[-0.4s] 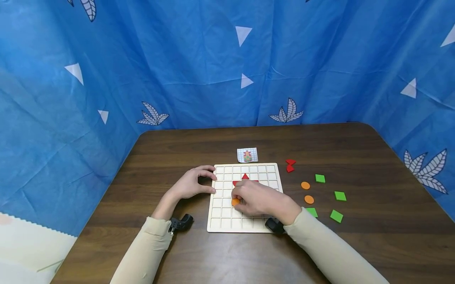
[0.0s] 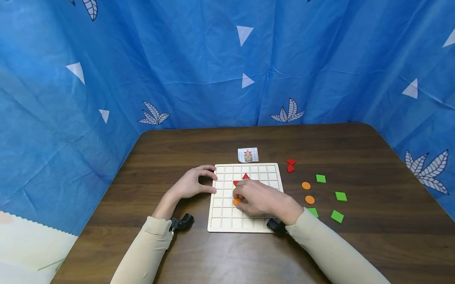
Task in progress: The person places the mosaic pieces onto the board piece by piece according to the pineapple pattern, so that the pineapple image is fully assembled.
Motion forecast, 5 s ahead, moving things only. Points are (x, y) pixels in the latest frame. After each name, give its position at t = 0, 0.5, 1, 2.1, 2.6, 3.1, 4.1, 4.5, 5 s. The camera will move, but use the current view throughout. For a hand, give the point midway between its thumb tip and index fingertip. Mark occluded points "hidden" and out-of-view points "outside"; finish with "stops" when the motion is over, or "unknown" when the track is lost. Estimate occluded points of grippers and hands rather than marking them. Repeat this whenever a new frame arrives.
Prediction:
green square mosaic piece: (341, 196) (341, 196) (341, 196) (341, 196) (341, 196) (341, 196) (323, 184) (300, 182) (275, 185)
right hand: (237, 206) (246, 204) (274, 198) (335, 194) (341, 199) (346, 201) (327, 188) (304, 187) (278, 190)

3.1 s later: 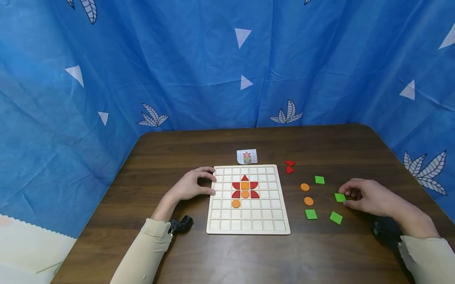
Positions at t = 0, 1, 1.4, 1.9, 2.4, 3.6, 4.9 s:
green square mosaic piece: (340, 197) (321, 185) (299, 183) (274, 186) (256, 189) (245, 202) (245, 203)
right hand: (345, 202) (325, 189) (302, 188) (277, 191) (258, 195) (247, 205) (264, 207)

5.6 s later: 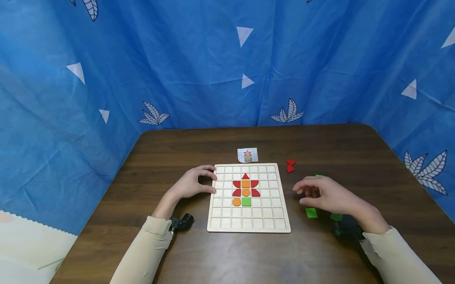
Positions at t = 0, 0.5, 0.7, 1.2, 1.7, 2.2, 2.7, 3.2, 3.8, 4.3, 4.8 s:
orange round mosaic piece: (309, 200) (309, 200) (309, 200) (309, 200) (309, 200) (310, 200) (309, 196) (293, 192) (268, 190) (257, 199) (257, 201)
right hand: (299, 199) (312, 200) (312, 202) (311, 204) (312, 205) (313, 206) (310, 200) (294, 197) (268, 195) (257, 203) (257, 204)

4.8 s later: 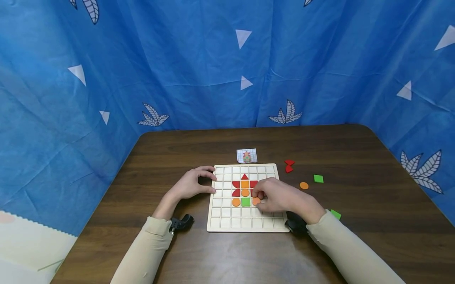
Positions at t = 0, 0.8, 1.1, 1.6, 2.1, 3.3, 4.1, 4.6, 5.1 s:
green square mosaic piece: (336, 215) (336, 215) (336, 215) (336, 215) (336, 215) (331, 206) (330, 205) (320, 197) (290, 187)
right hand: (256, 204) (259, 202) (272, 199) (297, 185) (317, 195) (333, 210) (332, 209) (322, 202) (292, 192)

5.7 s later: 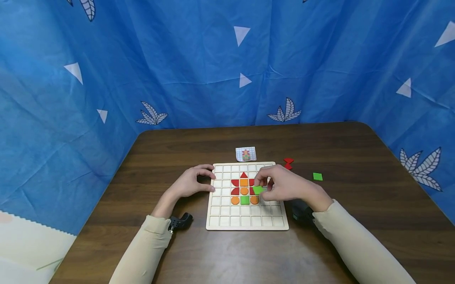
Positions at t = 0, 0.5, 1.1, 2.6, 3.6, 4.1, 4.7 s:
green square mosaic piece: (258, 189) (240, 196) (236, 208) stops
right hand: (259, 194) (240, 199) (238, 211) (241, 212) (288, 211) (304, 215) (311, 218)

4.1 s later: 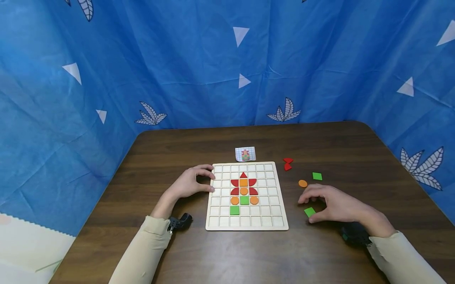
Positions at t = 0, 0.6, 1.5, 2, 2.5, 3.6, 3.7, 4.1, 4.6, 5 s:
green square mosaic piece: (310, 212) (310, 213) (300, 204) (278, 202) (257, 206) (255, 209) stops
right hand: (304, 216) (311, 219) (301, 208) (278, 208) (256, 211) (254, 214) (254, 214) (257, 212) (275, 200) (291, 189)

